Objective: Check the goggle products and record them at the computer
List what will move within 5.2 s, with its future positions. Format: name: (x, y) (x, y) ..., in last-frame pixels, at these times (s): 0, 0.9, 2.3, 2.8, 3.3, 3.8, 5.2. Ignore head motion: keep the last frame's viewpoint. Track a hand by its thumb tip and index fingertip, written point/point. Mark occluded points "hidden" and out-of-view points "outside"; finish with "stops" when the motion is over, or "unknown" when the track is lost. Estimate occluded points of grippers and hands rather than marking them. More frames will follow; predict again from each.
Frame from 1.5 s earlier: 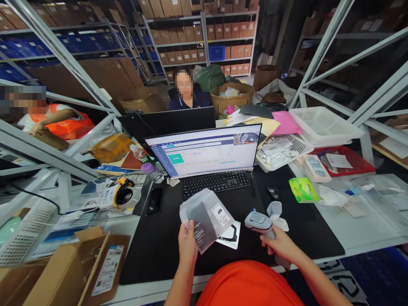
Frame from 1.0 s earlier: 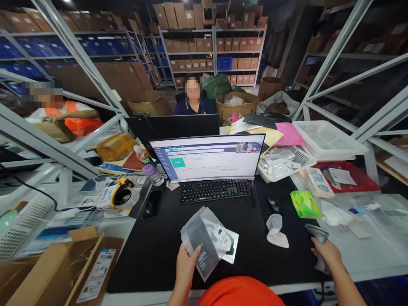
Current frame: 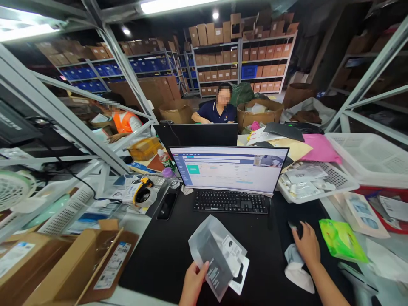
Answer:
translucent plastic pouch with dark insert: (217, 255) (172, 255) stops
white card with black goggle frame: (240, 275) (240, 275) (226, 262) (236, 258) (234, 255) stops
left hand: (208, 262)/(209, 262) (163, 262)/(161, 262) (209, 244)/(210, 239) (213, 233)/(217, 231) (208, 211)/(210, 205) (204, 208)/(201, 204) (206, 209)/(200, 203)
right hand: (295, 228)/(300, 220) (293, 235)/(294, 227) (292, 234)/(295, 225) (291, 233)/(298, 224) (223, 211)/(219, 204) (215, 206)/(215, 201) (220, 202)/(220, 196)

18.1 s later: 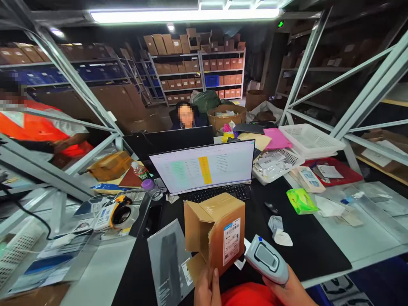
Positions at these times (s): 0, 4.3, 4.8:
gray handheld barcode scanner: (266, 259) (259, 233) (259, 233)
small open cardboard box with label: (215, 232) (117, 255) (112, 266)
left hand: (214, 267)/(214, 260) (125, 266)/(107, 267) (211, 269)/(214, 236)
right hand: (265, 280)/(264, 263) (272, 206)/(274, 198) (271, 210)/(269, 204)

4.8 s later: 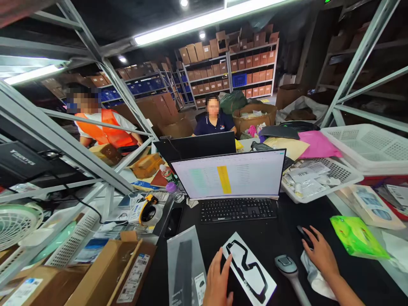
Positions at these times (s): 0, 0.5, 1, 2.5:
gray handheld barcode scanner: (288, 269) (288, 269) (288, 268) (380, 278)
white card with black goggle frame: (249, 269) (249, 269) (227, 261) (249, 292)
left hand: (224, 297)/(229, 257) (234, 278)/(248, 245) (222, 275)/(209, 250) (226, 303)/(236, 263)
right hand: (305, 239)/(303, 229) (303, 239)/(302, 228) (295, 297)/(296, 277) (374, 284)/(394, 277)

